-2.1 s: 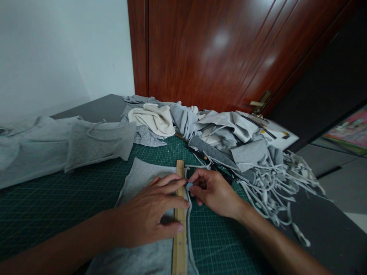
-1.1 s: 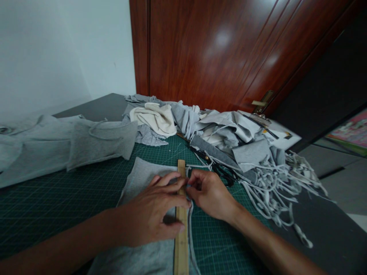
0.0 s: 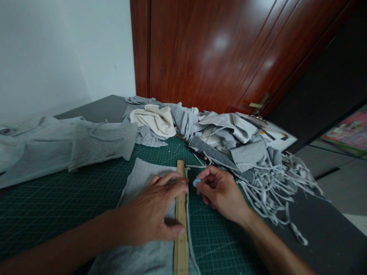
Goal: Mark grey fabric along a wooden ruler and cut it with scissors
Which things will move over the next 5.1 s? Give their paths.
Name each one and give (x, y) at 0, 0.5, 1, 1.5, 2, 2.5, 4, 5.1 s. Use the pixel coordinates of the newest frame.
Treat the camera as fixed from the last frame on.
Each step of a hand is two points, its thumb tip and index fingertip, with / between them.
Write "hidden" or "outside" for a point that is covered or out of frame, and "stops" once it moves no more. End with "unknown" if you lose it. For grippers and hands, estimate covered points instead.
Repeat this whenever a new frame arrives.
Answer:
blue tailor's chalk: (196, 183) (192, 194) (189, 191) (188, 192) (190, 247) (192, 205) hidden (223, 194)
left hand: (178, 230)/(190, 198) (181, 237)/(189, 188) (181, 240)/(189, 181) (181, 239)/(188, 185) (180, 241)/(189, 196) (182, 241)/(193, 195) (183, 234)/(193, 199) (182, 241)/(194, 194)
right hand: (193, 184)/(199, 181) (190, 197)/(193, 194) (191, 195)/(190, 193) (191, 197)/(190, 196) (192, 248)/(179, 248) (194, 206)/(191, 202) (191, 203)/(188, 208) (225, 191)/(221, 193)

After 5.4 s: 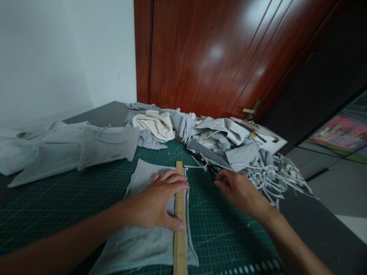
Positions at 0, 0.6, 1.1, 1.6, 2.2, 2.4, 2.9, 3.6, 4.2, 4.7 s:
grey fabric piece: (149, 231) (149, 231) (149, 231) (149, 231) (149, 231) (149, 231) (157, 205) (161, 187) (153, 170) (174, 177)
wooden ruler: (180, 237) (180, 234) (174, 229) (155, 209) (128, 145) (86, 188) stops
black scissors: (212, 170) (211, 169) (210, 164) (215, 165) (212, 161) (217, 157) (239, 145) (232, 135) (194, 154) (206, 150)
left hand: (182, 233)/(190, 192) (166, 204)/(185, 213) (182, 207)/(186, 175) (178, 185)/(178, 186) (133, 150)/(130, 141) (148, 160)/(145, 152) (165, 164)/(163, 159) (159, 151)/(162, 151) (156, 151)/(157, 142) (182, 188)/(178, 161)
right hand: (218, 181)/(216, 181) (213, 175)/(212, 173) (211, 173)/(210, 167) (213, 176)/(213, 168) (214, 168)/(214, 161) (219, 161)/(218, 153) (259, 139)/(246, 141) (221, 150)/(226, 137) (176, 160)/(184, 160) (189, 162)/(199, 160)

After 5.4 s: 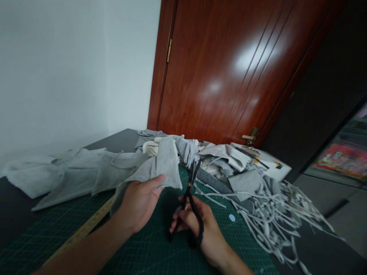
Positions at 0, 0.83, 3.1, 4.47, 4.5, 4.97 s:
grey fabric piece: (156, 167) (151, 150) (140, 163) stops
black scissors: (189, 195) (182, 199) (181, 202) (179, 205) stops
left hand: (171, 177)/(167, 159) (174, 163)/(164, 149) (170, 172)/(165, 180) (171, 170)/(167, 177) (171, 170)/(168, 177) (171, 170)/(171, 172)
right hand: (177, 208)/(178, 203) (165, 237)/(173, 206) (172, 234)/(174, 216) (164, 241)/(171, 214) stops

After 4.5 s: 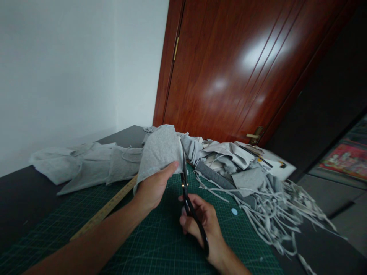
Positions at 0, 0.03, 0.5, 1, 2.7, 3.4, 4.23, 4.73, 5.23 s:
grey fabric piece: (159, 152) (159, 152) (159, 152) (159, 152) (161, 151) (163, 155) (163, 155) (161, 160) (163, 163)
left hand: (179, 162)/(175, 169) (179, 162)/(176, 169) (179, 162)/(178, 165) (179, 163)/(178, 165) (178, 163)/(179, 167) (185, 168)/(183, 181) (184, 167)/(184, 180) (182, 159)/(179, 157) (181, 162)/(177, 155)
right hand: (173, 224)/(178, 203) (173, 224)/(178, 202) (174, 223)/(179, 204) (175, 222)/(180, 206) (175, 216)/(180, 206) (176, 216)/(180, 205) (175, 213)/(180, 207) (175, 215)/(180, 208) (182, 215)/(179, 207)

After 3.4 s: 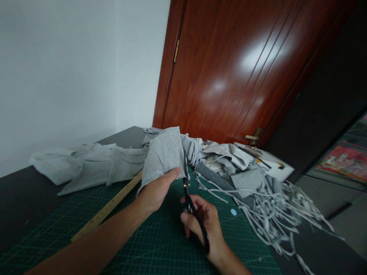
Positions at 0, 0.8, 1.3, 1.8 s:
grey fabric piece: (163, 156) (164, 155) (161, 161) (164, 163)
left hand: (185, 169)/(183, 182) (184, 168)/(184, 180) (183, 160)/(179, 158) (181, 163)/(178, 156)

